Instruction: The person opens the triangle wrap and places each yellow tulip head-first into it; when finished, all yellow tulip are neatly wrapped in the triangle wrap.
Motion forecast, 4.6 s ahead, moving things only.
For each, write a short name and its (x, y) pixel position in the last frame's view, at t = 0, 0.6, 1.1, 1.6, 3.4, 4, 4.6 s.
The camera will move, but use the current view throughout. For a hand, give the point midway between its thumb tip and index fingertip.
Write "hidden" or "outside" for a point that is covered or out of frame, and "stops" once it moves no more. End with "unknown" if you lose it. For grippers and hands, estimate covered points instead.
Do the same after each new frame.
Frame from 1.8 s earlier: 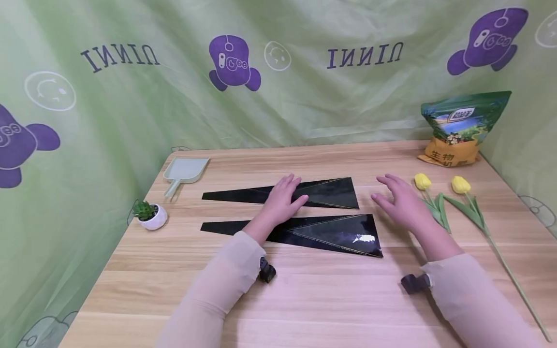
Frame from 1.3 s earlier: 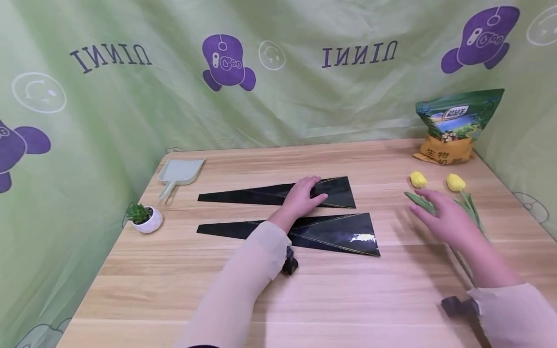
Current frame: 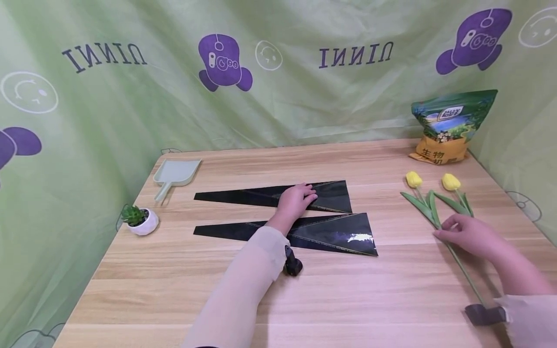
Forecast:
yellow tulip: (440, 230) (438, 229) (436, 226) (434, 225) (416, 176) (372, 184) (350, 187)
right hand: (444, 231) (441, 223) (439, 219) (434, 215) (425, 171) (379, 179) (356, 185)

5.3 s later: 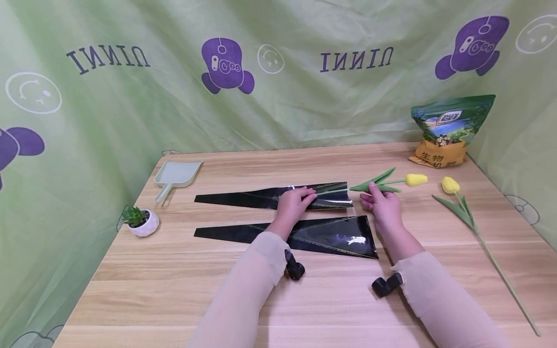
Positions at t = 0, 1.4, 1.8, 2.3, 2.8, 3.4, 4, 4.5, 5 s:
yellow tulip: (350, 189) (325, 192) (323, 193) (320, 194) (320, 194) (318, 196) (295, 196) (284, 197) (276, 198)
right hand: (370, 184) (356, 187) (366, 184) (362, 186) (372, 190) (381, 191) (358, 194) (348, 198) (343, 198)

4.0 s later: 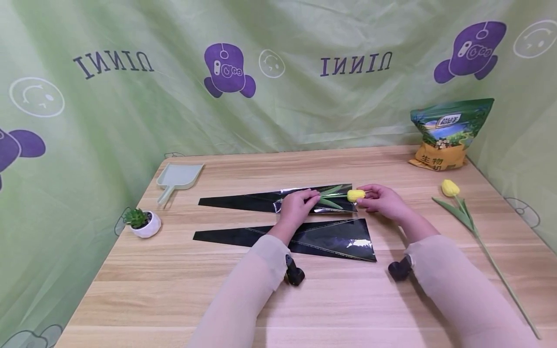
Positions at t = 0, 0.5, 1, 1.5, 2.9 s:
yellow tulip: (295, 198) (284, 199) (277, 200) stops
left hand: (321, 195) (322, 195) (322, 195) (321, 196) (345, 222)
right hand: (358, 196) (348, 200) (343, 200) (344, 199) (433, 220)

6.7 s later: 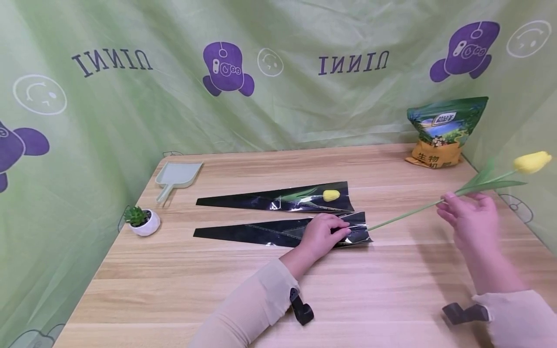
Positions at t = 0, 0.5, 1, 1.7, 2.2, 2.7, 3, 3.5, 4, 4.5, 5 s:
yellow tulip: (446, 198) (403, 214) (384, 220) (375, 221) (372, 222) (368, 223) (359, 224) (351, 225) stops
right hand: (459, 192) (411, 210) (388, 217) (386, 215) (408, 212) (403, 214) (395, 217) (387, 220) (397, 216) (404, 217) (408, 220)

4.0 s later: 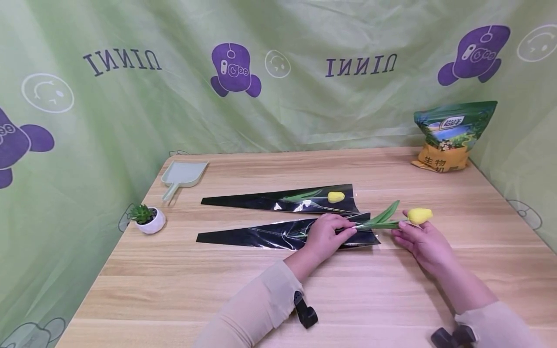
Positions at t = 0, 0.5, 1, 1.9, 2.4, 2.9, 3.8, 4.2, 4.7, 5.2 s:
yellow tulip: (356, 227) (356, 227) (354, 229) (320, 233) (313, 232) (313, 232) (303, 234) (296, 235) (289, 236) (288, 236)
right hand: (403, 219) (410, 220) (414, 223) (383, 229) (379, 234) (381, 232) (373, 233) (363, 233) stops

